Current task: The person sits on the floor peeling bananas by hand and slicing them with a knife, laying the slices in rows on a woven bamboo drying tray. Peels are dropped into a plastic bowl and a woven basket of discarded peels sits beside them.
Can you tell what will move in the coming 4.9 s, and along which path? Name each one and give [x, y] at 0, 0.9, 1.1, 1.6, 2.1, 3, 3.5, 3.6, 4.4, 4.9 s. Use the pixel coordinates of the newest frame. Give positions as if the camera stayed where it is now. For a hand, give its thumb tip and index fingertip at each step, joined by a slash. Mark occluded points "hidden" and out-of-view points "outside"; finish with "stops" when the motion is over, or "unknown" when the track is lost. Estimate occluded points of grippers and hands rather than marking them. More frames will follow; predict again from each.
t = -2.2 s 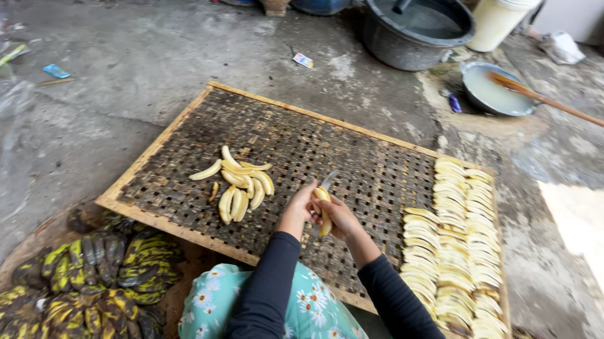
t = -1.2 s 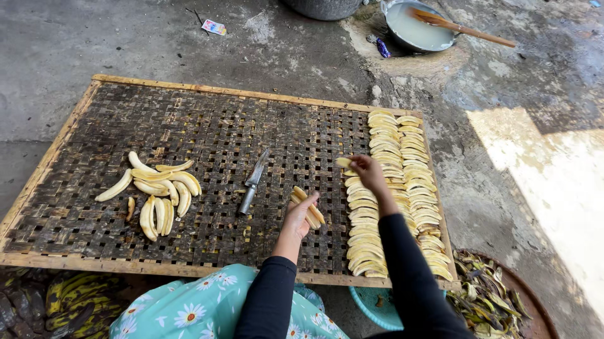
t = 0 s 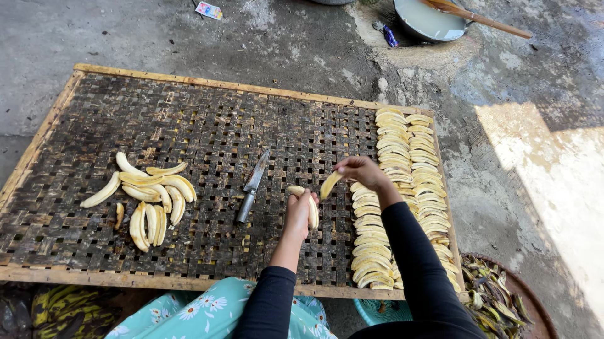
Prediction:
sliced peeled banana: [308, 203] [313, 187] [300, 187] [301, 186] [308, 180] [361, 148] hidden hidden hidden hidden
handful of banana slices: [151, 178] [151, 178] [151, 178] [151, 178] [151, 178] [151, 178] [151, 178] [149, 176] [139, 172] [133, 171]
left hand: [308, 189]/[311, 192] [315, 195]/[311, 186] [306, 186]/[305, 184] [301, 182]/[301, 178] [306, 183]/[303, 177] [244, 175]/[235, 171] [121, 191]/[109, 197] [140, 184]/[125, 196] [154, 177]/[141, 186] [149, 175]/[135, 183]
right hand: [339, 168]/[334, 168] [313, 192]/[313, 186] [331, 172]/[330, 171] [369, 149]/[368, 146] [318, 178]/[313, 172] [307, 135]/[307, 129] [171, 169]/[171, 159] [164, 169]/[172, 164] [154, 180]/[148, 166] [142, 179]/[135, 166]

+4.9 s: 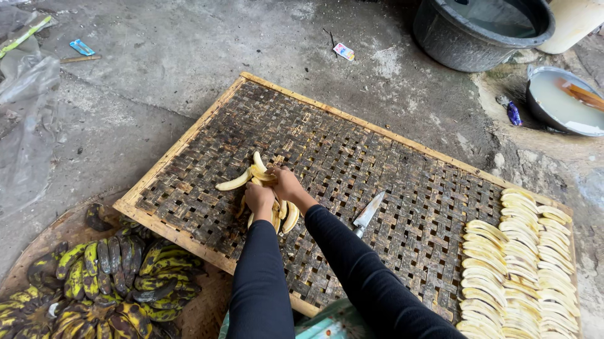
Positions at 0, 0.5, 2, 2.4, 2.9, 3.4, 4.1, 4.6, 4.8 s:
handful of banana slices: [264, 177] [291, 177] [353, 197] [400, 212] [393, 218] [420, 222] [407, 216] stops
left hand: [267, 183]/[253, 185] [276, 170]/[265, 178] [365, 180]/[368, 183] [413, 206]/[410, 204] [403, 216]/[398, 210] [429, 224]/[426, 216] [414, 213]/[409, 202] [408, 212]/[400, 202] [411, 211]/[404, 203]
right hand: [265, 185]/[264, 172] [299, 175]/[296, 170] [397, 174]/[395, 170] [482, 200]/[483, 199] [482, 221]/[494, 221] [465, 209]/[464, 207] [492, 212]/[496, 207] [425, 207]/[423, 202] [421, 209]/[419, 205]

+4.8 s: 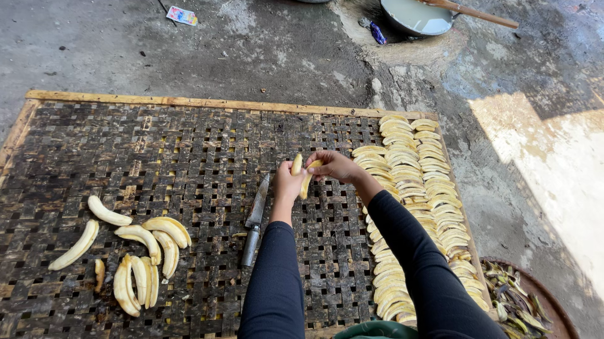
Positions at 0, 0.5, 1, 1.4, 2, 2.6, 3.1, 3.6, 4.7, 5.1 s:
handful of banana slices: [303, 173] [286, 167] [305, 158] [349, 137] [369, 134] hidden hidden hidden hidden hidden
long peeled banana: [76, 248] [76, 248] [76, 248] [76, 248] [90, 227] [178, 143] [274, 171] [275, 164] [287, 180] [346, 120]
left hand: [304, 170]/[296, 165] [283, 148]/[290, 150] [289, 148]/[300, 146] [220, 148]/[215, 142] [104, 241]/[81, 228] [185, 135]/[171, 135] [283, 155]/[279, 160] [290, 157]/[280, 158] [303, 152]/[276, 139] [135, 172]/[86, 174]
right hand: [307, 169]/[304, 165] [365, 132]/[368, 127] [315, 159]/[308, 155] [357, 121]/[354, 119] [379, 134]/[381, 127] [279, 148]/[280, 129] [349, 119]/[345, 115] [381, 124]/[389, 123] [301, 162]/[294, 158] [360, 111]/[359, 107]

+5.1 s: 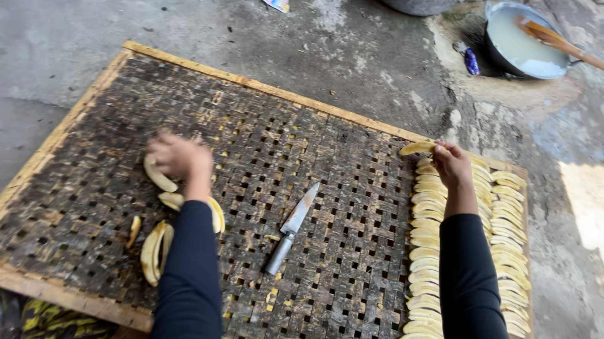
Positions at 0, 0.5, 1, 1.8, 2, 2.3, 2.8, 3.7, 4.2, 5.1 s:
long peeled banana: [418, 148] [433, 157] [438, 157] hidden hidden hidden hidden hidden hidden hidden
short curved peeled banana: [157, 175] [167, 149] [343, 164] [328, 174] [334, 171] [336, 173] [337, 174] [412, 262] [355, 326] outside
bunch of banana slices: [157, 251] [157, 251] [157, 251] [157, 251] [157, 251] [157, 251] [157, 251] [157, 251] [157, 251] [176, 217]
left hand: [194, 142]/[153, 132] [175, 157]/[155, 148] [344, 165]/[341, 151] [342, 169]/[338, 162] [347, 172]/[343, 166] [349, 172]/[344, 164] [348, 175]/[345, 167] [420, 261]/[386, 217] [188, 235]/[173, 225] [199, 232]/[167, 215]
right hand: [436, 141]/[435, 137] [447, 152]/[446, 148] [357, 166]/[352, 158] [450, 156]/[447, 150] [438, 155]/[437, 142] [447, 160]/[441, 149] [450, 163]/[446, 159] [411, 269]/[405, 254] [364, 323]/[363, 316] outside/[374, 328]

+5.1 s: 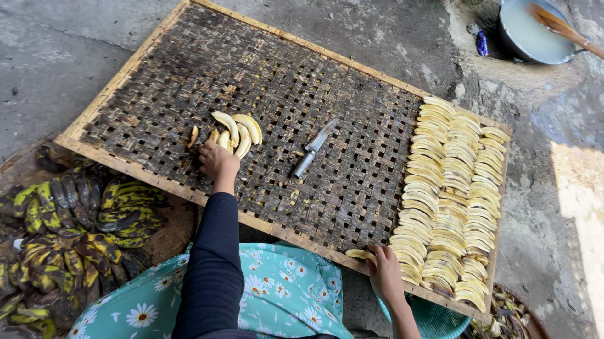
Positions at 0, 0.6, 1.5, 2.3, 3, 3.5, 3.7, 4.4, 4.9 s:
bunch of banana slices: [220, 140] [209, 135] [188, 179] [200, 173] [327, 222] [338, 222] [344, 224] [329, 221] [343, 218]
left hand: [233, 160]/[209, 143] [221, 147]/[198, 136] [204, 167]/[194, 162] [220, 167]/[209, 163] [347, 217]/[339, 210] [347, 227]/[347, 218] [348, 229]/[350, 220] [342, 214]/[340, 209] [354, 213]/[349, 207]
right hand: [369, 261]/[371, 246] [368, 263]/[371, 250] [204, 139]/[216, 116] [276, 153]/[272, 142] [384, 235]/[378, 225] [337, 234]/[342, 217] [340, 225]/[344, 218] [361, 217]/[359, 200] [367, 228]/[370, 224]

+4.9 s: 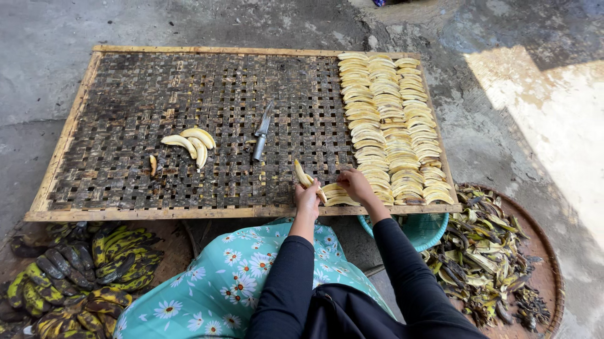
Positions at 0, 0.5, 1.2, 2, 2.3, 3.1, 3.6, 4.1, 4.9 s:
bunch of banana slices: [308, 181] [308, 172] [325, 177] [306, 179] [312, 171] [330, 172] hidden hidden hidden
thick sliced peeled banana: [200, 136] [200, 136] [200, 136] [200, 136] [200, 136] [200, 136] [200, 136] [191, 135] [291, 144]
left hand: [318, 174]/[312, 172] [318, 172]/[312, 170] [318, 169]/[311, 168] [320, 190]/[317, 183] [304, 180]/[297, 166] [323, 186]/[320, 180] [263, 119]/[253, 113] [145, 157]/[137, 149] [303, 142]/[305, 147]
right hand: [332, 181]/[333, 177] [327, 169]/[322, 162] [327, 162]/[323, 161] [305, 172]/[305, 164] [305, 174]/[304, 169] [330, 167]/[327, 163] [292, 150]/[291, 141] [193, 137]/[196, 120] [298, 150]/[295, 141]

